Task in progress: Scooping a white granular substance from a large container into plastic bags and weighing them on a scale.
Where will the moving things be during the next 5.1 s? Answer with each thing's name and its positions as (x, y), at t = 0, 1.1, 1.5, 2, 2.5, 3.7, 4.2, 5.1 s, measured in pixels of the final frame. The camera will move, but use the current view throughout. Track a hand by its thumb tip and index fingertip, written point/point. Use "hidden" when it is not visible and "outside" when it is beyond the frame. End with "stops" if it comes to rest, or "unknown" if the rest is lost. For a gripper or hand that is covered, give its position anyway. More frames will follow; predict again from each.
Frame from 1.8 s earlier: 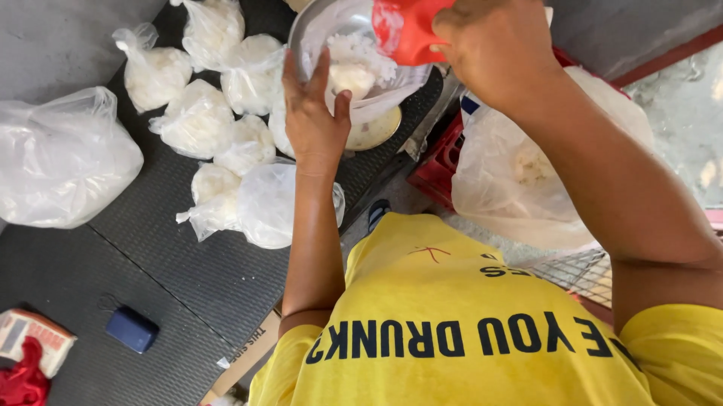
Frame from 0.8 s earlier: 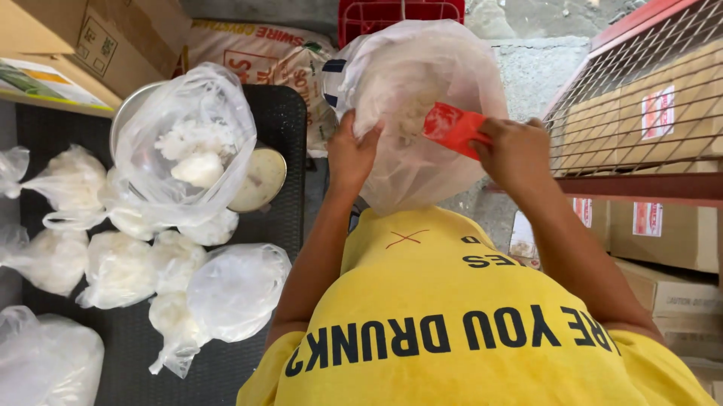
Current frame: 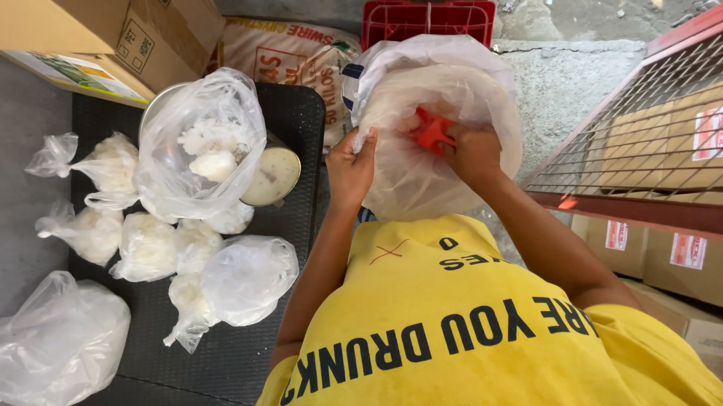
red plastic scoop: (434, 131) (423, 148) (259, 128) (157, 139) (131, 140) (467, 150) (462, 108) (427, 122)
large translucent plastic sack liner: (435, 135) (425, 126) (423, 126) (423, 126) (423, 126) (423, 126) (426, 128) (412, 130)
left hand: (375, 130)/(376, 128) (334, 141)/(315, 121) (179, 172)/(154, 156) (162, 200)/(125, 179) (146, 201)/(117, 178) (398, 123)/(376, 74) (359, 96)/(363, 73) (352, 80)/(359, 56)
right hand: (439, 143)/(445, 133) (459, 172)/(465, 167) (299, 134)/(313, 122) (183, 137)/(196, 135) (163, 139)/(167, 135) (493, 171)/(502, 164) (468, 113)/(481, 112) (436, 125)/(444, 111)

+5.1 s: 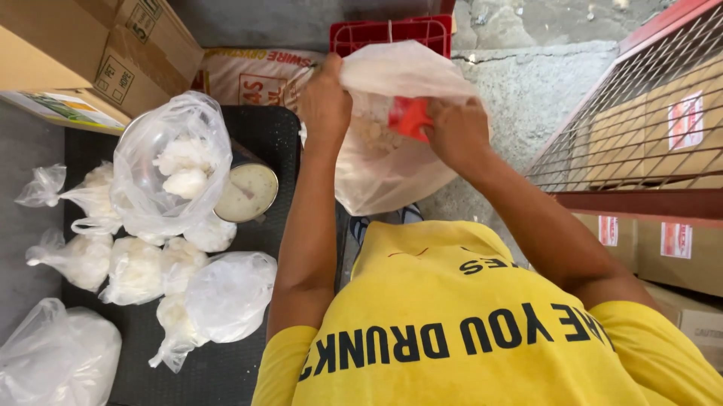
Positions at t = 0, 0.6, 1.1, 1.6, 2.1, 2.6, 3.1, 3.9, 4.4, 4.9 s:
red plastic scoop: (412, 117) (414, 124) (394, 127) (404, 159) (372, 155) (130, 192) (112, 196) (88, 199) (90, 200) (209, 141)
large translucent plastic sack liner: (400, 129) (402, 127) (402, 132) (403, 132) (413, 137) stops
left hand: (336, 82)/(341, 58) (332, 69)/(335, 41) (343, 154)/(335, 121) (318, 150)/(318, 108) (250, 172)/(235, 150) (143, 243)/(110, 230) (145, 248)/(103, 231) (135, 251)/(84, 236) (133, 252)/(77, 239) (136, 229)/(86, 224)
right hand: (421, 120)/(428, 105) (427, 137)/(433, 128) (409, 138)/(405, 134) (422, 174)/(433, 159) (406, 168)/(414, 162) (162, 189)/(154, 173) (153, 187)/(147, 178) (120, 190)/(128, 190) (135, 192)/(142, 189) (255, 140)/(274, 131)

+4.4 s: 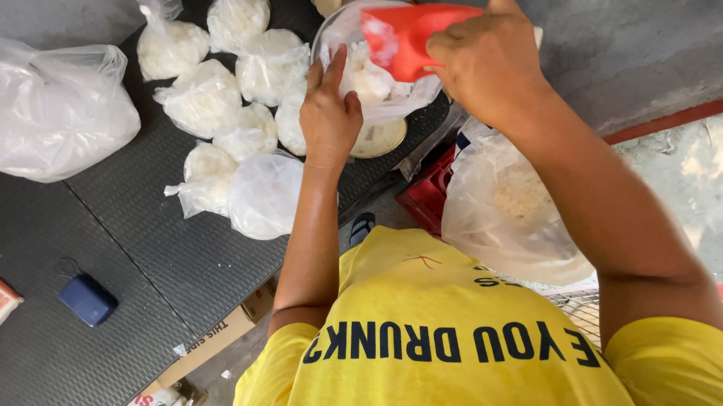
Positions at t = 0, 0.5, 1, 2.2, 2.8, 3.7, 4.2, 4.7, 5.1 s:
red plastic scoop: (412, 38) (533, 90) (628, 272) (574, 243) (556, 244) (578, 254) (580, 258) (565, 200) (440, 59)
left hand: (346, 96)/(339, 48) (434, 94)/(444, 59) (554, 216)/(576, 197) (537, 222)/(587, 206) (543, 218)/(594, 203) (526, 201)/(563, 178) (521, 202)/(557, 180) (463, 182)/(486, 155) (338, 84)/(346, 45)
right hand: (443, 67)/(455, 71) (568, 124)/(590, 132) (646, 304)/(660, 306) (564, 265)/(566, 263) (560, 270)/(572, 271) (587, 282)/(594, 283) (591, 291)/(596, 289) (597, 235)/(606, 231) (478, 87)/(503, 70)

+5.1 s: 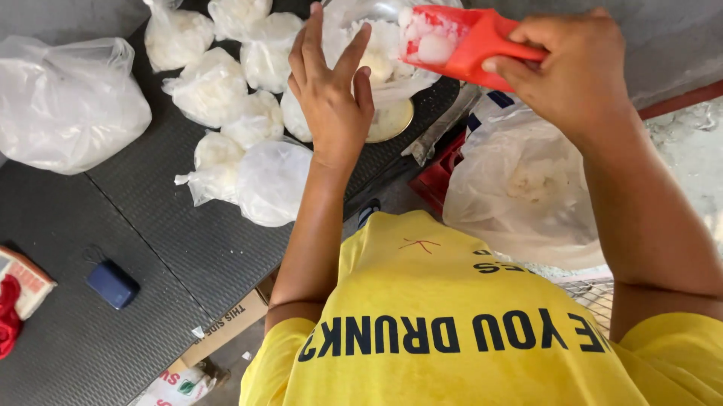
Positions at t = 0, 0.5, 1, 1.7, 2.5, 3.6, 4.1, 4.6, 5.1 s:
red plastic scoop: (458, 43) (397, 32) (377, 33) (411, 24) (445, 33) (566, 206) (551, 196) (553, 206) (577, 236)
large translucent plastic sack liner: (529, 189) (529, 189) (529, 189) (529, 189) (529, 189) (530, 207) (531, 208) (540, 205) (537, 197)
left hand: (358, 72)/(367, 33) (344, 86)/(335, 38) (342, 79)/(337, 31) (342, 80)/(344, 37) (368, 74)/(349, 27) (525, 173)/(522, 166) (537, 180)/(534, 173) (538, 180)/(534, 176) (521, 154)/(515, 141)
right hand: (496, 69)/(521, 51) (419, 53)/(434, 54) (416, 41)/(419, 44) (453, 36)/(454, 37) (476, 54)/(496, 43) (569, 227)/(567, 225) (556, 213)/(554, 211) (558, 231)/(573, 225) (592, 267)/(604, 263)

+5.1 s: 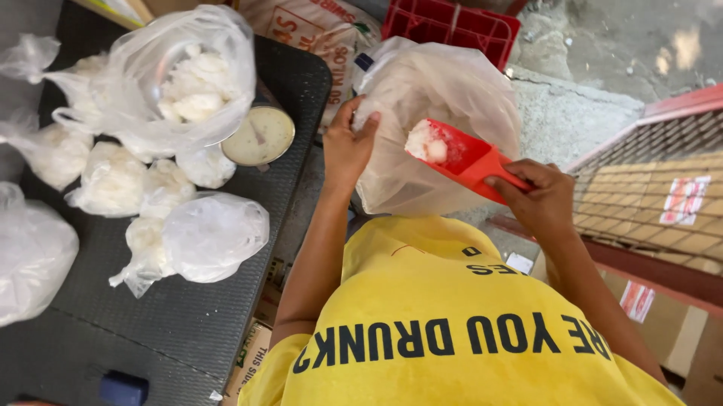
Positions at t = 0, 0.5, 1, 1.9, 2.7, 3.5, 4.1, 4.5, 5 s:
red plastic scoop: (465, 158) (291, 96) (132, 96) (129, 84) (117, 77) (266, 69) (454, 185) (463, 122) (430, 131)
large translucent plastic sack liner: (438, 129) (400, 147) (400, 147) (400, 147) (400, 147) (400, 147) (425, 144) (422, 127) (419, 132)
left hand: (372, 113)/(363, 102) (185, 160)/(162, 143) (134, 147)/(93, 129) (132, 157)/(89, 122) (135, 155)/(93, 120) (165, 124)/(81, 99) (386, 107)/(382, 65) (372, 69)/(371, 56) (374, 76)/(374, 50)
right hand: (491, 180)/(499, 170) (344, 104)/(358, 93) (170, 92)/(164, 85) (173, 81)/(169, 80) (174, 80)/(167, 74) (313, 84)/(328, 81) (474, 201)/(479, 203) (484, 115)/(486, 108) (446, 140)/(453, 122)

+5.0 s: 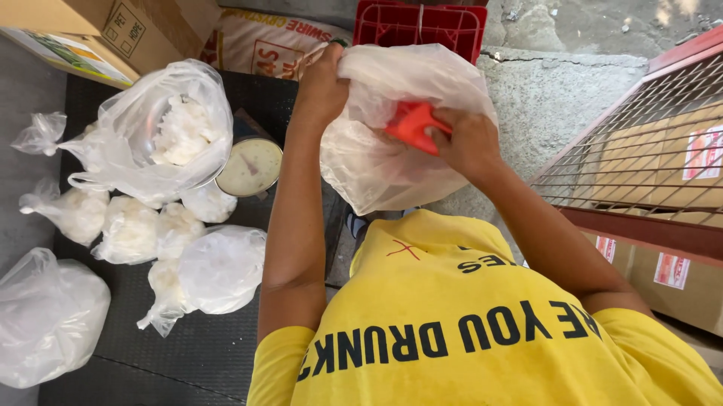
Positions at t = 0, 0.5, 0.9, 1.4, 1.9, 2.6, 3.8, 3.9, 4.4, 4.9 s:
red plastic scoop: (416, 125) (418, 120) (401, 112) (418, 142) (427, 153) (373, 144) hidden hidden hidden (95, 156)
large translucent plastic sack liner: (407, 126) (405, 126) (410, 126) (429, 137) (419, 135) (371, 138) stops
left hand: (350, 80)/(346, 56) (338, 76)/(343, 53) (338, 77)/(346, 55) (380, 91)/(388, 59) (354, 77)/(359, 56) (251, 137)/(222, 110) (117, 205)/(72, 183) (119, 204)/(73, 181) (127, 200)/(74, 179) (126, 203)/(65, 184)
right hand: (433, 131)/(436, 112) (437, 133)/(433, 114) (410, 125)/(405, 112) (413, 141)/(412, 129) (444, 167)/(449, 149) (428, 163)/(430, 137) unknown

